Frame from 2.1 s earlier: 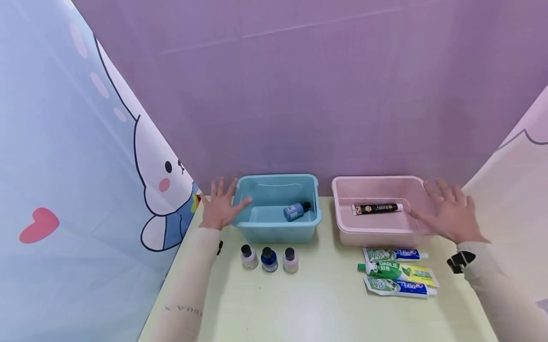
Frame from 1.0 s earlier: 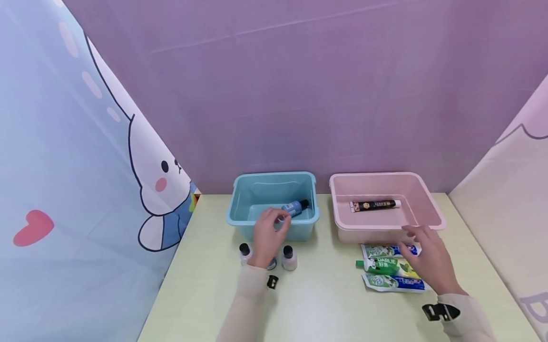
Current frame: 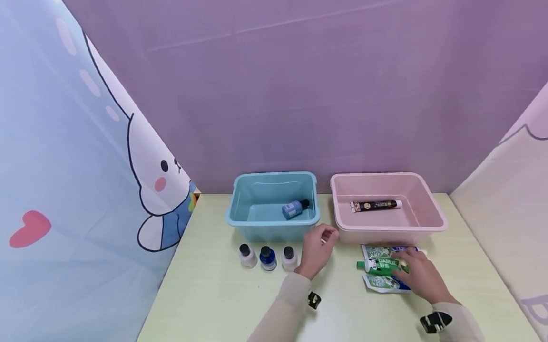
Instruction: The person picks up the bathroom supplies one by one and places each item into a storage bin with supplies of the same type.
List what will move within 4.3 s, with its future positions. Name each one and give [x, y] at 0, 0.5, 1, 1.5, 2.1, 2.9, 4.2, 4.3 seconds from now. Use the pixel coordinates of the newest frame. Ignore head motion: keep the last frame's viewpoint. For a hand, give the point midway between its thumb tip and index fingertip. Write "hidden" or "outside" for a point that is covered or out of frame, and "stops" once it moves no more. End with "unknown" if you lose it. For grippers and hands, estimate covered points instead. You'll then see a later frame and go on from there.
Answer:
green and yellow Darlie toothpaste tube: [394, 268] [394, 268] [394, 268] [395, 268] [396, 267] [398, 260] [400, 238] [401, 238]
left hand: [336, 232] [338, 224] [340, 219] stops
right hand: [391, 265] [389, 266] [388, 266] [387, 268] [389, 271] [390, 262] [393, 240] [392, 239]

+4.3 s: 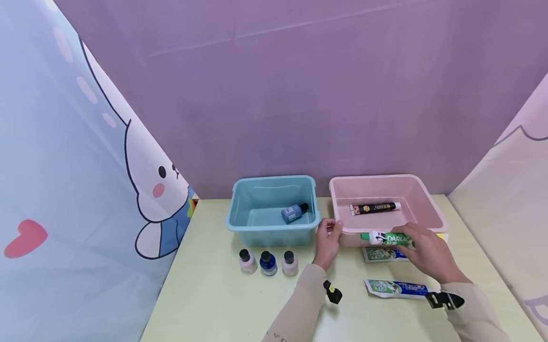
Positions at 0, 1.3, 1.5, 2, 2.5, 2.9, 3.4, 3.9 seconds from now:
green and yellow Darlie toothpaste tube: [402, 239] [400, 212] [399, 210] [395, 206] [391, 201] [388, 199] [383, 196] [380, 200]
right hand: [393, 241] [392, 212] [390, 211] [387, 208] [384, 204] [381, 201] stops

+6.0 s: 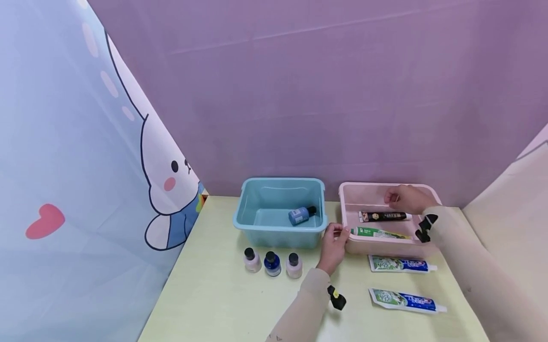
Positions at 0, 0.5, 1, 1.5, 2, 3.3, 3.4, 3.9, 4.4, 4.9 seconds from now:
right hand: [387, 205] [386, 210] [392, 216] [405, 236] [410, 256] [407, 273] [406, 271] [408, 274] stops

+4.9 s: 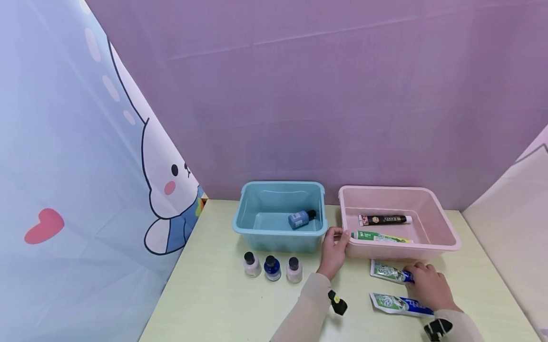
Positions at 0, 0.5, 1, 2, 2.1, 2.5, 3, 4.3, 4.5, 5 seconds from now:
blue and green Crest toothpaste tube: [403, 276] [403, 278] [404, 278] [405, 273] [405, 273] [408, 269] [411, 265] [415, 252] [414, 249] [413, 239]
right hand: [405, 279] [406, 281] [405, 282] [406, 274] [407, 272] [409, 269] [412, 266] [416, 254] [416, 251] [414, 241]

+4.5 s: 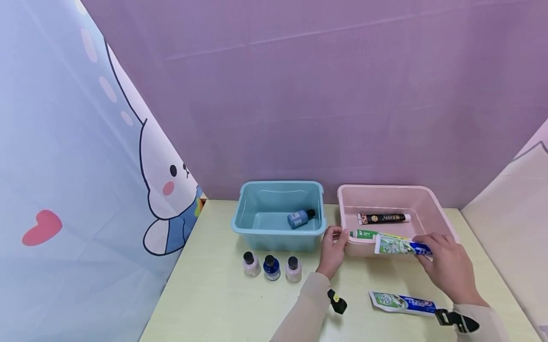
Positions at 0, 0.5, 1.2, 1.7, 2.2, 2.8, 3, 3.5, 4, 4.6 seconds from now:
blue and green Crest toothpaste tube: [413, 248] [411, 238] [406, 228] [404, 219] [400, 212] [394, 207] [391, 205] [386, 206] [382, 206] [379, 209]
right hand: [414, 249] [413, 239] [409, 230] [404, 218] [401, 213] [395, 207] [393, 206] [387, 209] [385, 210] [383, 214]

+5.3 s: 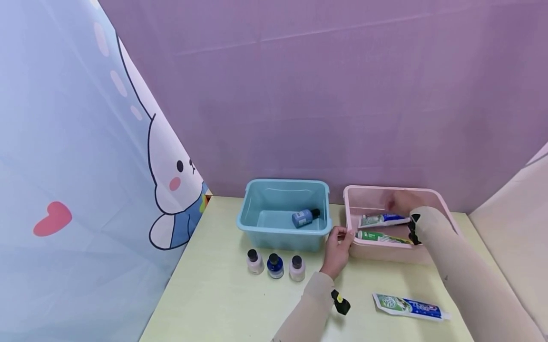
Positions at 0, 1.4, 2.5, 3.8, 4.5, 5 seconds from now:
blue and green Crest toothpaste tube: [411, 307] [411, 307] [411, 307] [409, 306] [411, 303] [413, 294]
right hand: [390, 212] [397, 225] [406, 298] [402, 310] [402, 305] [404, 295]

